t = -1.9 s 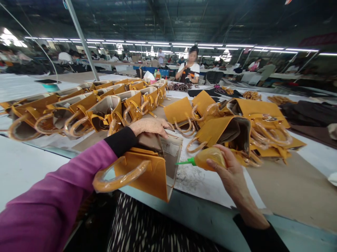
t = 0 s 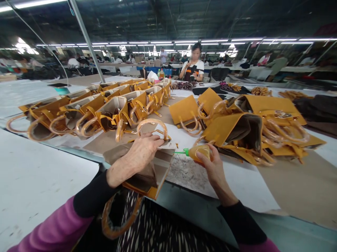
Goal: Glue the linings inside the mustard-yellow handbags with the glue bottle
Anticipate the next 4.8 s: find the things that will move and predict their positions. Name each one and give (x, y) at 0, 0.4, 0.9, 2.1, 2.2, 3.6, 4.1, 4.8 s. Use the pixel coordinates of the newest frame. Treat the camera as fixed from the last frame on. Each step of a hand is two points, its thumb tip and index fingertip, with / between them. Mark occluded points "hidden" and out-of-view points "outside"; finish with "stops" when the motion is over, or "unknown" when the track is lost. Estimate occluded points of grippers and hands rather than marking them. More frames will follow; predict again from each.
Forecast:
mustard-yellow handbag: (144, 168) (141, 172) (142, 178) (139, 182) (138, 183) (140, 180) stops
glue bottle with green nozzle: (200, 153) (196, 154) (196, 160) (192, 177) (192, 178) (194, 191) (193, 191) (192, 186)
left hand: (156, 145)/(162, 146) (154, 147)/(161, 148) (151, 156)/(161, 154) (150, 161)/(160, 159) (150, 161)/(160, 159) (152, 161)/(161, 159) (153, 161)/(161, 159) (152, 158)/(161, 158)
right hand: (198, 152)/(205, 144) (194, 153)/(199, 146) (196, 157)/(198, 152) (192, 173)/(192, 166) (192, 174)/(192, 167) (194, 188)/(194, 181) (193, 188)/(194, 182) (191, 184)/(196, 175)

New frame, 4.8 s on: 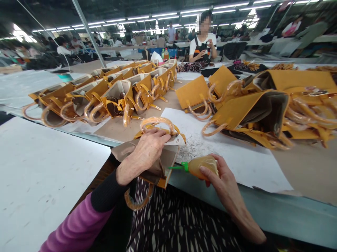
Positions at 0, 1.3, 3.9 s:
mustard-yellow handbag: (150, 161) (149, 159) (171, 134)
glue bottle with green nozzle: (202, 167) (204, 162) (215, 96)
left hand: (161, 141)/(170, 141) (162, 139)/(170, 140) (158, 163)/(172, 162)
right hand: (202, 165)/(206, 158) (204, 158)/(207, 155) (229, 88)/(208, 96)

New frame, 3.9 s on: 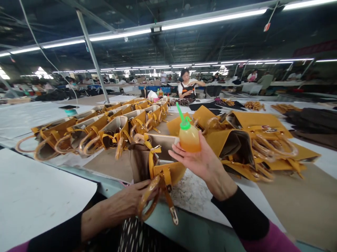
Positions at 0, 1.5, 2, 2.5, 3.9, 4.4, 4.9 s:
mustard-yellow handbag: (157, 168) (168, 185) (174, 182) (171, 179) (152, 192) stops
glue bottle with green nozzle: (189, 137) (201, 145) (203, 143) (207, 141) (224, 167) (215, 160) (212, 160)
right hand: (198, 131)/(184, 137) (208, 138)/(193, 144) (210, 137)/(195, 142) (215, 134)/(198, 139) (223, 169)/(231, 155) (213, 161)/(221, 149) (210, 162)/(217, 152)

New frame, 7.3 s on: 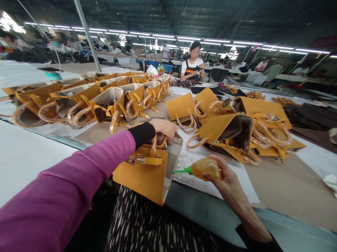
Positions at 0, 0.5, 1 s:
glue bottle with green nozzle: (205, 169) (211, 151) (204, 171)
right hand: (204, 171)/(208, 159) (210, 153)/(217, 143) (203, 172)/(208, 160)

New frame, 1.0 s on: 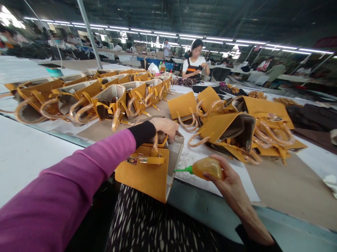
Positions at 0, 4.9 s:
mustard-yellow handbag: (150, 169) (136, 152)
glue bottle with green nozzle: (206, 169) (183, 165)
left hand: (173, 142)/(173, 140) (151, 149)/(158, 146)
right hand: (205, 170)/(210, 159) (182, 162)/(183, 159)

